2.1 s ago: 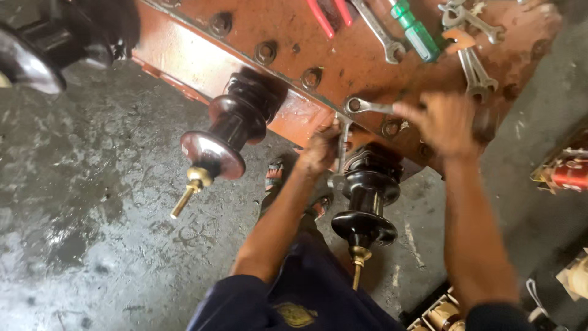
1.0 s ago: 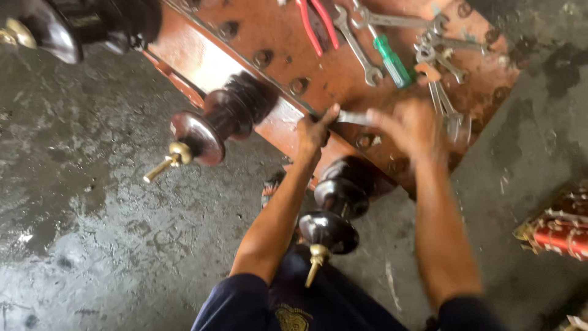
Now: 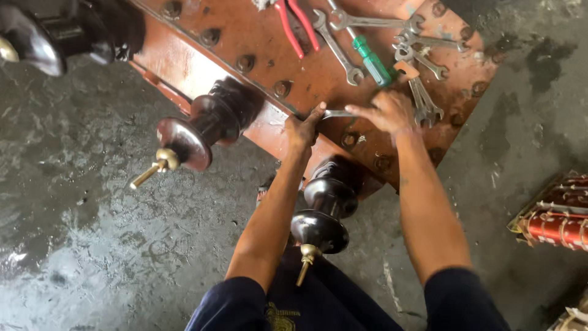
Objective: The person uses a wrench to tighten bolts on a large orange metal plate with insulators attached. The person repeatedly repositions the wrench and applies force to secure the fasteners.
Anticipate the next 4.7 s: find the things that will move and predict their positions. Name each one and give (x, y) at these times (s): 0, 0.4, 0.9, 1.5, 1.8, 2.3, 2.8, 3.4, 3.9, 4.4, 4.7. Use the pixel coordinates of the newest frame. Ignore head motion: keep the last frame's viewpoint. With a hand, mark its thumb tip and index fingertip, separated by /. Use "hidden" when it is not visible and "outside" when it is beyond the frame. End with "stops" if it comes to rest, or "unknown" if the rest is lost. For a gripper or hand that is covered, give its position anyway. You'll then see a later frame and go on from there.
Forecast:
long silver ring wrench: (373, 113) (375, 116) (370, 110) (387, 110) (360, 154) (386, 110) (376, 136) (384, 92) (361, 148) (373, 96) (365, 94)
silver open-end wrench: hidden hidden hidden hidden hidden hidden (302, 168) hidden hidden (279, 173) hidden
left hand: (324, 105)/(318, 118) (322, 104)/(319, 117) (321, 104)/(318, 118) (319, 94)/(316, 105) (316, 97)/(316, 112) (321, 98)/(317, 114) (315, 93)/(316, 112) (319, 88)/(315, 95) (313, 89)/(313, 99) (305, 103)/(306, 118) (303, 102)/(305, 116)
right hand: (351, 116)/(381, 123) (349, 119)/(381, 131) (352, 115)/(383, 124) (374, 122)/(409, 110) (361, 169)/(377, 184) (383, 131)/(414, 122) (365, 149)/(392, 152) (383, 107)/(405, 69) (359, 157)/(380, 162) (371, 110)/(390, 87) (370, 97)/(398, 87)

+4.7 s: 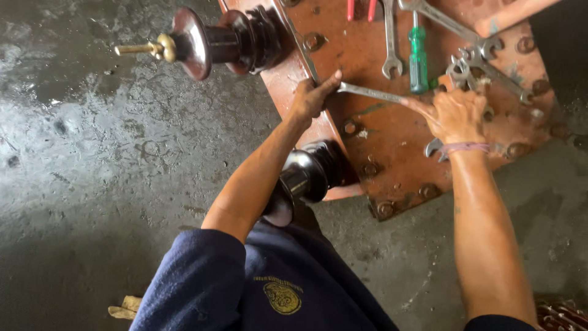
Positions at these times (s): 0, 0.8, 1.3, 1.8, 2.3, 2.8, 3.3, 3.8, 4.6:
long silver ring wrench: (406, 101) (409, 100) (412, 99) (404, 107) (402, 132) (420, 135) (385, 182) (429, 130) (391, 220)
silver open-end wrench: hidden hidden hidden hidden (300, 142) (322, 156) (325, 158) (326, 154) (314, 146)
left hand: (338, 74)/(334, 90) (346, 56)/(342, 68) (359, 49)/(354, 50) (352, 59)/(346, 78) (335, 129)/(335, 131) (359, 133)/(362, 132) (359, 133)/(365, 134) (361, 130)/(368, 124) (337, 134)/(347, 134)

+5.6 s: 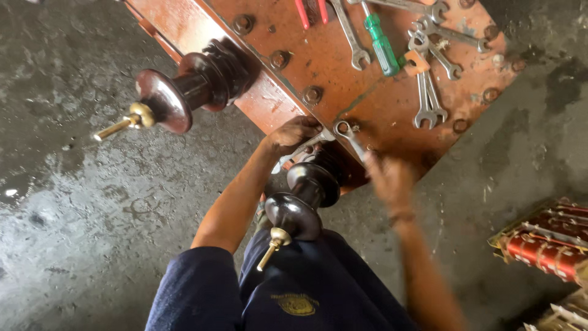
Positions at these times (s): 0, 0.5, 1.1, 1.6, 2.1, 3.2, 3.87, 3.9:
long silver ring wrench: (369, 162) (405, 152) (385, 155) (399, 108) (391, 102) (369, 169) (393, 120) (392, 118)
left hand: (320, 131)/(330, 125) (327, 136)/(331, 139) (342, 122)/(332, 129) (339, 114)/(327, 123) (342, 116)/(328, 117) (345, 104)/(328, 111) (332, 112)/(312, 119) (333, 110)/(310, 112)
right hand: (367, 150)/(374, 162) (390, 148)/(413, 165) (365, 137)/(379, 139) (358, 123)/(379, 126) (359, 112)/(379, 104) (381, 174)/(391, 191) (398, 137)/(410, 116) (397, 135)/(408, 113)

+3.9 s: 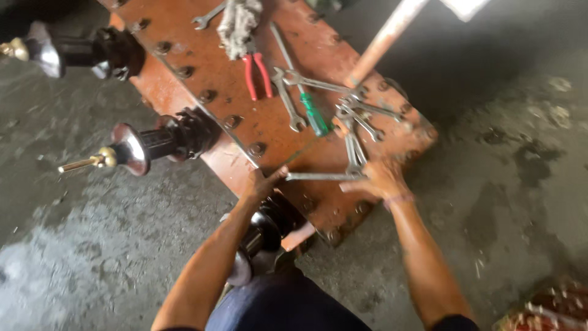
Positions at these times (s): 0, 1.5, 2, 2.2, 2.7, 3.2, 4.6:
long silver ring wrench: (342, 177) hidden (354, 193) (347, 156) (340, 152) (340, 149) (371, 184)
silver open-end wrench: hidden hidden hidden hidden (244, 200) (246, 196) (286, 266)
left hand: (287, 167)/(273, 170) (301, 155)/(289, 149) (293, 162)/(289, 166) (288, 172)/(279, 171) (287, 161)/(274, 167) (290, 154)/(281, 165) (309, 237)/(309, 222)

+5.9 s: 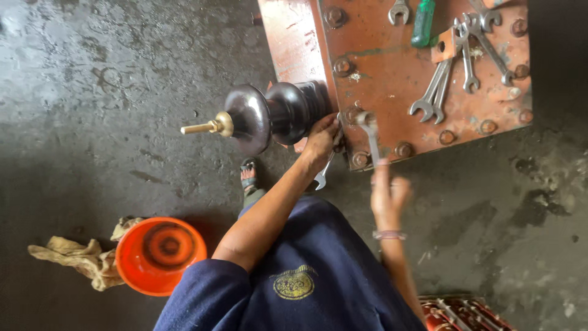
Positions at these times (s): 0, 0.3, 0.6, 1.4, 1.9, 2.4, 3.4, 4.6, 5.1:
long silver ring wrench: (378, 165) (415, 122) (372, 153) (374, 152) (407, 128) (411, 109) (355, 161) (400, 148) (411, 122)
left hand: (339, 116)/(349, 117) (353, 102)/(350, 115) (349, 101)/(346, 113) (347, 104)/(344, 112) (352, 103)/(346, 109) (354, 101)/(347, 104) (346, 103)/(342, 109) (360, 100)/(357, 104) (376, 84)/(365, 75)
right hand: (388, 153)/(381, 177) (397, 123)/(413, 127) (376, 128)/(385, 144) (378, 123)/(392, 131) (372, 120)/(390, 133) (377, 110)/(393, 119) (351, 130)/(357, 143) (381, 123)/(388, 131) unknown

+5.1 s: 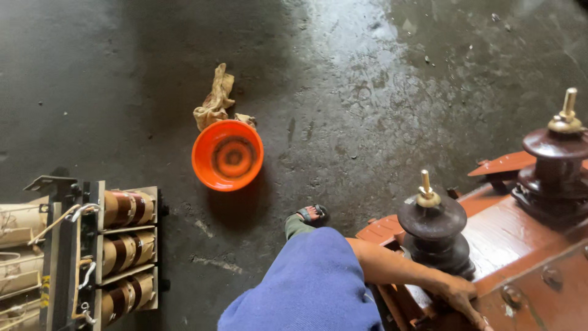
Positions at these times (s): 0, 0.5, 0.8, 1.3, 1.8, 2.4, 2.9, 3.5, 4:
silver open-end wrench: hidden hidden (414, 262) (419, 255) (404, 260) (417, 266) (398, 265) (412, 262) (411, 266)
left hand: outside/(484, 320) (484, 329)/(488, 329) (478, 319)/(458, 297) (487, 307)/(457, 281) (471, 291)/(443, 274) (496, 309)/(459, 293) (459, 300)/(439, 285) (488, 302)/(458, 287) (486, 296)/(460, 283)

